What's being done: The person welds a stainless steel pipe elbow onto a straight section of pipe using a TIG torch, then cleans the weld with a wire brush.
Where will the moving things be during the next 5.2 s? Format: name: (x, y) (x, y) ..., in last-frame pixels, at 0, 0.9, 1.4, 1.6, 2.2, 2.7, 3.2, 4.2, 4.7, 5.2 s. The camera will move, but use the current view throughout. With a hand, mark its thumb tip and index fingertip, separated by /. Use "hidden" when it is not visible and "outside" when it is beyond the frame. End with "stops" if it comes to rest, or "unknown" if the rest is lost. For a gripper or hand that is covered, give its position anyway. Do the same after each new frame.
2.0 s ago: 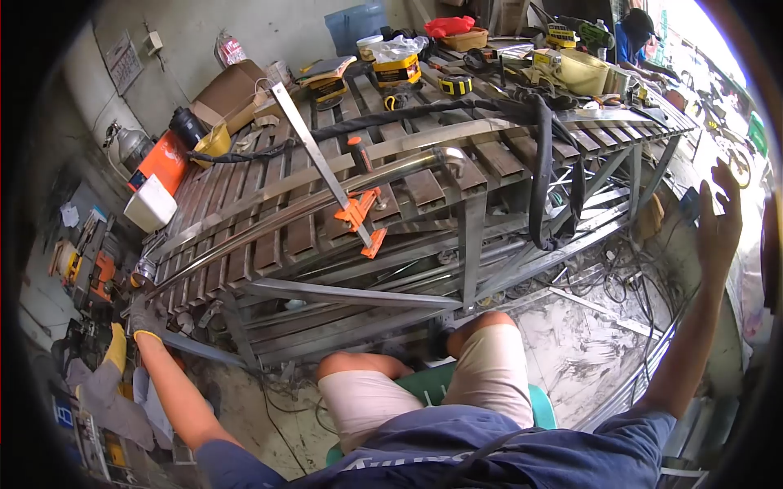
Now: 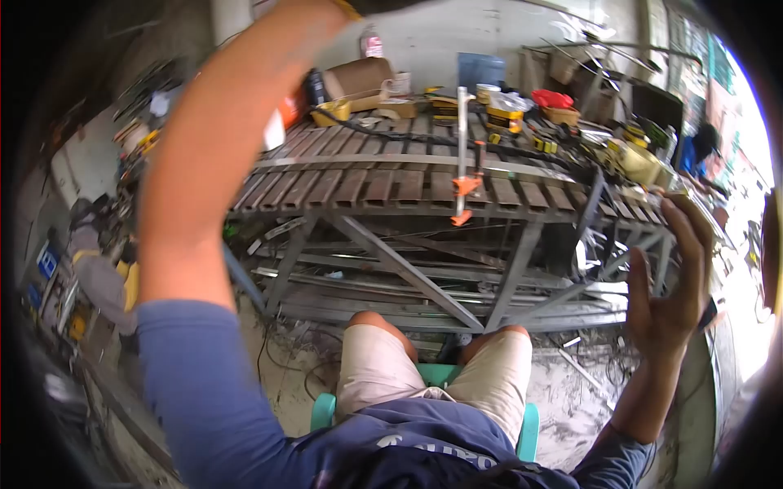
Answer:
stainless steel pipe with elbow: hidden (387, 90) (369, 142) (358, 150) (354, 173) (423, 163) (431, 168) (386, 164) stops
black TIG welding torch: (588, 159) (588, 159) (588, 159) (588, 159) (588, 159) (594, 168) (589, 155) (551, 208) (538, 209) (532, 213)
left hand: outside (378, 106)/(363, 95) (355, 151)/(353, 135) (350, 156)/(353, 137) (337, 181)/(334, 165) (417, 166)/(424, 134) (422, 159)/(419, 145) (450, 167)/(445, 164) stops
right hand: (650, 232)/(670, 188) (576, 209)/(599, 172) (622, 222)/(635, 184) (627, 219)/(642, 182) (582, 216)/(588, 197) (594, 162)/(606, 163) (588, 162)/(590, 159) (535, 246)/(573, 235) (528, 250)/(558, 234) (520, 254)/(548, 238)

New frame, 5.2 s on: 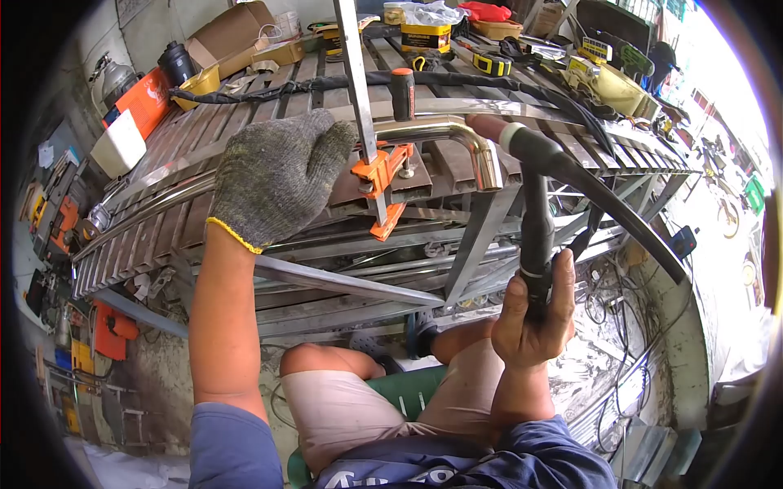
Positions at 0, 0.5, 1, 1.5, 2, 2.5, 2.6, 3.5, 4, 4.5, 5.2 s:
black TIG welding torch: (536, 214) (513, 213) stops
left hand: (346, 135)/(330, 136) (337, 139)/(330, 132) (339, 142)/(328, 136) (339, 142)/(328, 136) (338, 142)/(328, 134) (344, 143)/(327, 135) (344, 143)/(326, 137) (336, 150)/(321, 141) (326, 153)/(317, 139) (335, 155)/(323, 132) (339, 151)/(325, 129)
right hand: (510, 284)/(567, 259) (502, 277)/(555, 249) (504, 277)/(552, 251) (503, 279)/(548, 249) stops

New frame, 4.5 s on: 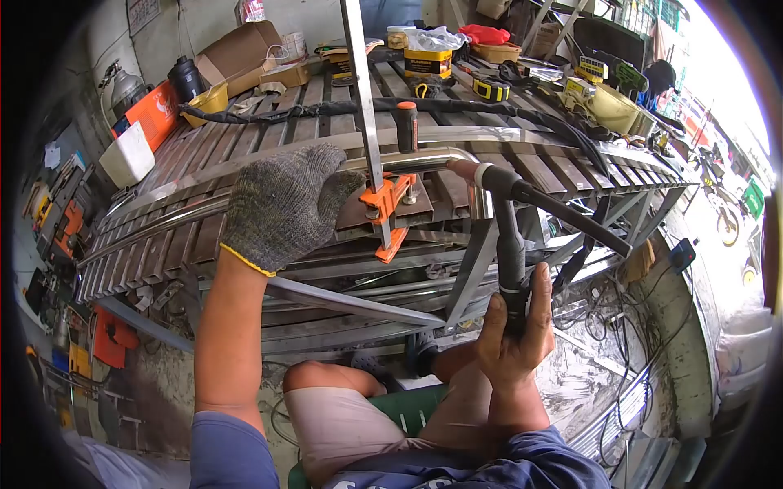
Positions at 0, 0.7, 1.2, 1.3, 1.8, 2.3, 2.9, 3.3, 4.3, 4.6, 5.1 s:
stainless steel pipe with elbow: (213, 205) (214, 207) (215, 206) (216, 205) (218, 204) (217, 204) (247, 187) (250, 188) (227, 199) (210, 208) (206, 210)
black TIG welding torch: (509, 236) (509, 236) (508, 237) (507, 237) (508, 239) (539, 242) (553, 243) (536, 241) (542, 239) (511, 238) (509, 237)
left hand: (344, 182)/(332, 160) (348, 179)/(335, 158) (352, 181)/(335, 158) (346, 188)/(335, 157) (344, 193)/(334, 158) (355, 184)/(333, 160) (316, 176)/(342, 167) (316, 176)/(350, 164) (315, 188)/(346, 167) (320, 190)/(342, 166) (319, 194)/(341, 169)
right hand: (499, 296)/(544, 266) (497, 298)/(540, 266) (498, 298)/(541, 266) (498, 297)/(541, 265) (499, 297)/(542, 265) (515, 305)/(580, 281) (526, 303)/(593, 284) (515, 302)/(578, 279) (521, 293)/(579, 265) (500, 294)/(545, 269) (499, 291)/(544, 264)

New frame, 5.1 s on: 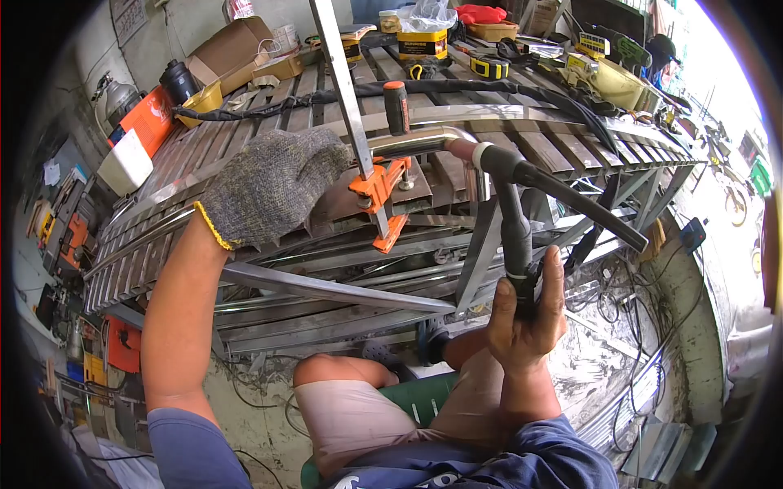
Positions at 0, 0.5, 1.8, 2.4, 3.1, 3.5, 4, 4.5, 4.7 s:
left hand: (311, 186)/(332, 158) (323, 187)/(335, 161) (327, 178)/(328, 152) (337, 182)/(331, 149) (333, 185)/(333, 153) (339, 176)/(332, 149) (341, 177)/(333, 145) (345, 180)/(334, 148) (348, 194)/(329, 149)

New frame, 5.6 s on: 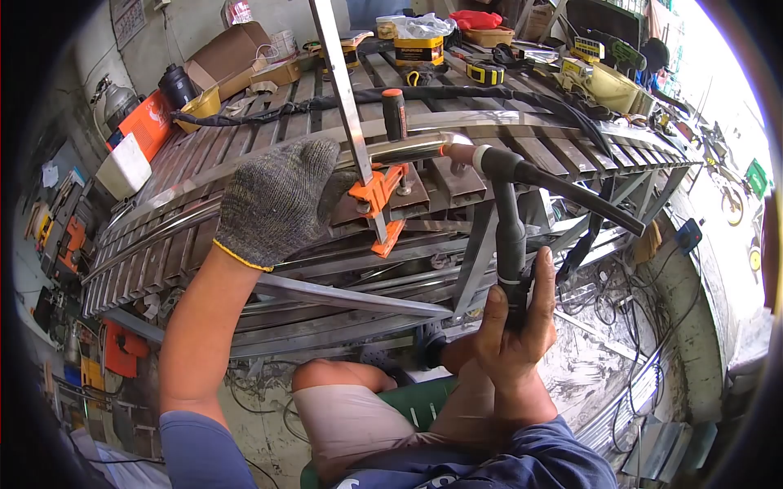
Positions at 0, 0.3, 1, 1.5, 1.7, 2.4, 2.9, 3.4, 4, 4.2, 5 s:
stainless steel pipe with elbow: (208, 210) (208, 210) (210, 210) (210, 211) (214, 209) (226, 190) (222, 190) (199, 213) stops
black TIG welding torch: (509, 225) (510, 225) (510, 225) (544, 229) (563, 220) (572, 216) (525, 222) (510, 225) stops
left hand: (337, 189)/(327, 155) (339, 191)/(330, 153) (335, 189)/(326, 151) (337, 183)/(331, 147) (344, 177)/(337, 152) (323, 178)/(339, 161) (324, 170)/(346, 152) (322, 187)/(344, 158) (333, 181)/(342, 161) (333, 185)/(344, 163) (343, 176)/(351, 154)
right hand: (497, 290)/(541, 253) (497, 289)/(542, 250) (498, 290)/(545, 253) (519, 293)/(596, 267) (535, 286)/(606, 262) (544, 280)/(606, 256) (513, 288)/(567, 254) (505, 288)/(555, 252) (502, 289)/(548, 252) stops

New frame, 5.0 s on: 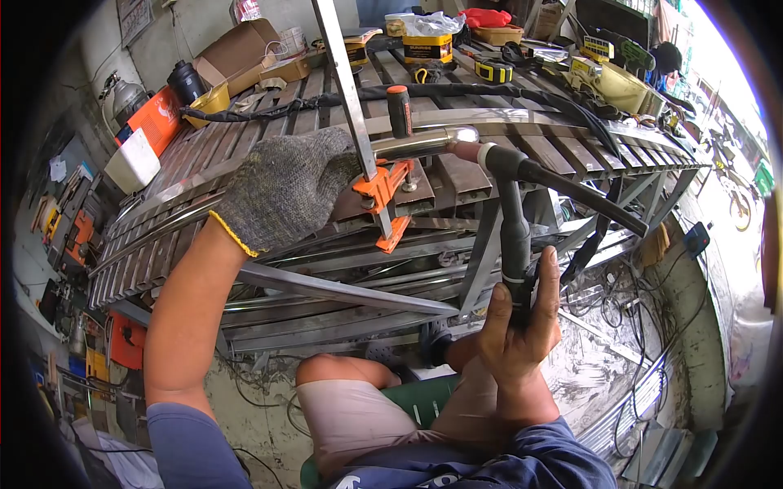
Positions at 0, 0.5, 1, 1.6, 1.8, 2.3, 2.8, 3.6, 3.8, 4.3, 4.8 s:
left hand: (348, 171)/(357, 150) (348, 177)/(347, 151) (365, 194)/(350, 143) (357, 182)/(348, 154) (359, 192)/(355, 145) (357, 193)/(350, 145) (358, 192)/(347, 155) (346, 184)/(347, 150) (341, 181)/(344, 153) (344, 181)/(348, 147) (336, 182)/(344, 147)

